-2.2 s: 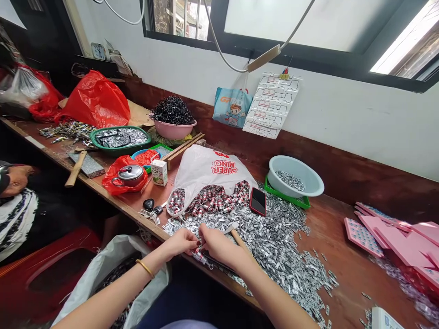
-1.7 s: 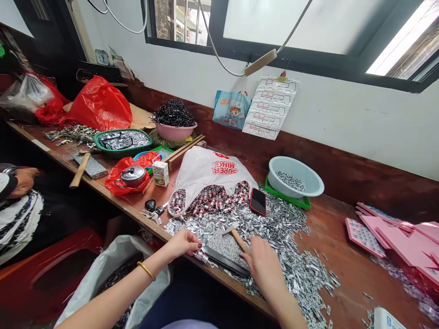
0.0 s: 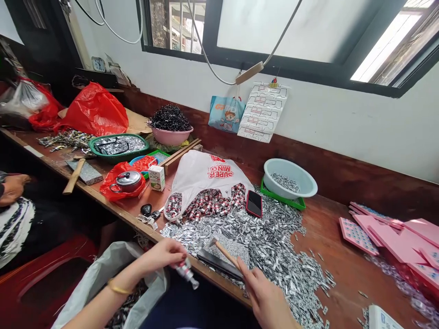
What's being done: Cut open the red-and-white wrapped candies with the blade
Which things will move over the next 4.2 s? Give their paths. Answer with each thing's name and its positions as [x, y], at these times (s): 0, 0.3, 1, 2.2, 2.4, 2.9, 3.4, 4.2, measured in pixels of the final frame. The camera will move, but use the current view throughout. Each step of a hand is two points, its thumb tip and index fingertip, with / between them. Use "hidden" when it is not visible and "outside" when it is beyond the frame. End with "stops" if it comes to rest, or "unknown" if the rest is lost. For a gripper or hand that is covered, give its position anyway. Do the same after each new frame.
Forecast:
wooden-handled hammer: [233, 261] [241, 257] [253, 271] stops
bunch of red-and-white straps with clasps: hidden hidden hidden [203, 244] [205, 246] [202, 250] [208, 254] [215, 268]
left hand: [183, 258]/[184, 263] [164, 259]/[157, 264] [197, 209]/[194, 200] [203, 240]/[203, 235] [202, 243]/[202, 246] [202, 245]/[205, 246] [206, 246]/[206, 254] [214, 262]/[218, 267]
right hand: [249, 281]/[236, 258] [255, 263]/[248, 252] [268, 241]/[267, 246] [212, 251]/[207, 253] [214, 244]/[208, 247] [211, 245]/[205, 250] [213, 256]/[209, 253] [219, 268]/[217, 267]

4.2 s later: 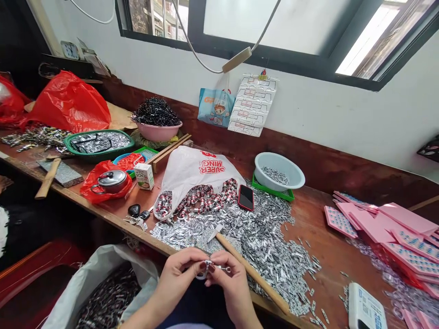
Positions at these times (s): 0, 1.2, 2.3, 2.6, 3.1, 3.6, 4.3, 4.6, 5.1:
wooden-handled hammer: [247, 267] [247, 267] [247, 267] [247, 267] [222, 258] [208, 259] [205, 260] [230, 246] [247, 263]
bunch of red-and-white straps with clasps: [207, 268] [190, 254] [189, 255] [190, 254] [190, 256] [191, 256] [190, 255] [198, 248] [202, 256]
left hand: [206, 262]/[210, 267] [193, 248]/[188, 251] [191, 249]/[186, 253] [193, 249]/[187, 252] [191, 249]/[187, 252] [188, 250]/[187, 254] [187, 252]/[187, 256] [190, 244]/[199, 247] [202, 251]/[206, 254]
right hand: [211, 268]/[209, 266] [248, 232]/[249, 233] [193, 247]/[192, 250] [197, 244]/[192, 248] [234, 271]/[223, 253] [229, 278]/[213, 255] [227, 277]/[211, 256] [244, 259]/[231, 242] [255, 239]/[252, 244]

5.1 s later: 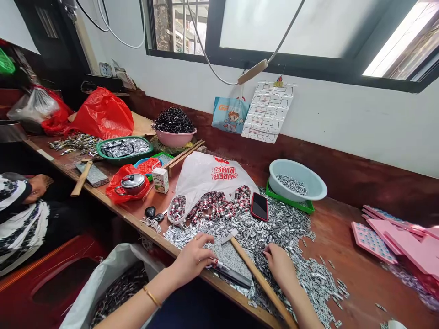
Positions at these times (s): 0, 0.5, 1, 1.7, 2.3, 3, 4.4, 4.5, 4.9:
bunch of red-and-white straps with clasps: [213, 263] [215, 263] [215, 261] [213, 263] [218, 262] [211, 261] [202, 263] stops
left hand: [213, 258]/[217, 261] [214, 258]/[217, 262] [213, 256]/[214, 259] [211, 257]/[216, 259] [214, 257]/[219, 259] [208, 250]/[206, 255] [201, 253]/[198, 255] stops
right hand: [269, 250]/[266, 256] [270, 253]/[268, 257] [258, 248]/[252, 250] [218, 258]/[215, 265] [225, 261]/[218, 258] [264, 249]/[258, 249] [206, 257]/[201, 260] [206, 257]/[200, 261] [210, 258]/[200, 261]

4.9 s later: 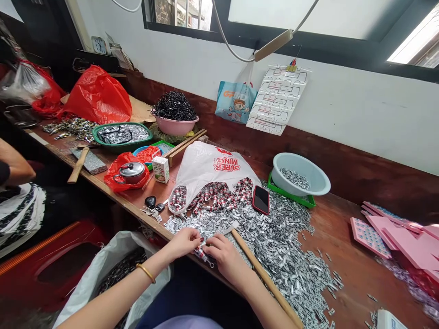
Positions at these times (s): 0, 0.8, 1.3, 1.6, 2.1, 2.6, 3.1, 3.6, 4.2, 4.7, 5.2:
wooden-handled hammer: [261, 271] [231, 260] [222, 263] [229, 260] [245, 255] [265, 271] stops
bunch of red-and-white straps with clasps: [202, 252] [201, 253] [203, 255] [203, 253] [206, 251] [214, 251] [215, 255] [215, 252] [212, 253] [214, 262] [221, 269]
left hand: [203, 242]/[199, 245] [199, 244]/[199, 246] [200, 245]/[199, 247] [200, 246]/[199, 248] [201, 243]/[206, 243] [215, 245]/[215, 249] [212, 249]/[212, 249] [211, 247]/[210, 252] [211, 247]/[215, 252] [212, 254]/[213, 264] [218, 260]/[223, 266]
right hand: [210, 249]/[200, 252] [244, 276]/[231, 255] [241, 280]/[226, 258] [242, 278]/[229, 254] [251, 267]/[240, 246] [263, 240]/[261, 245] [241, 238]/[235, 232] [221, 246]/[218, 250] [214, 256]/[212, 255] [219, 262]/[214, 257] [225, 270]/[222, 268]

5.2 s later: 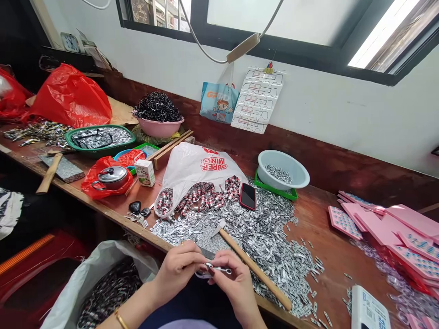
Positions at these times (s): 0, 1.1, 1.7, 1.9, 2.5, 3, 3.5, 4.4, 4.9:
wooden-handled hammer: [251, 264] [251, 264] [251, 264] [251, 264] [237, 252] [213, 259] [204, 265] [223, 256] [248, 280]
bunch of red-and-white straps with clasps: [208, 269] [190, 253] [191, 253] [190, 253] [191, 254] [192, 254] [191, 255] [181, 255] hidden
left hand: [205, 260]/[210, 266] [191, 245]/[186, 251] [190, 247]/[187, 251] [191, 245]/[187, 251] [190, 248]/[188, 250] [189, 248]/[187, 251] [189, 249]/[187, 253] [165, 253]/[177, 253] [159, 246]/[159, 253]
right hand: [211, 269]/[209, 268] [225, 237]/[225, 238] [196, 243]/[193, 248] [195, 244]/[193, 246] [242, 256]/[241, 249] [230, 274]/[217, 253] [229, 276]/[215, 257] [244, 271]/[235, 254] [256, 241]/[256, 246]

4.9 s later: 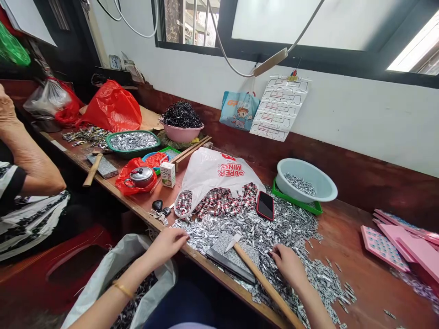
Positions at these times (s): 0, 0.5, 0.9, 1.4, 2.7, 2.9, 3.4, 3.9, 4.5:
bunch of red-and-white straps with clasps: hidden hidden hidden [220, 236] [216, 252] [217, 254] [219, 257] [223, 263] [227, 260]
left hand: [179, 243]/[178, 249] [202, 219]/[202, 217] [198, 210]/[198, 213] [215, 231]/[215, 237] [215, 246]/[216, 250] [218, 249]/[220, 253] [215, 253]/[220, 257] [216, 256]/[226, 259] [219, 250]/[219, 252]
right hand: [274, 252]/[275, 258] [280, 255]/[278, 256] [278, 251]/[272, 251] [229, 237]/[223, 237] [220, 250]/[218, 249] [222, 252]/[220, 247] [224, 257]/[223, 255] [228, 261]/[221, 259] [244, 246]/[238, 247]

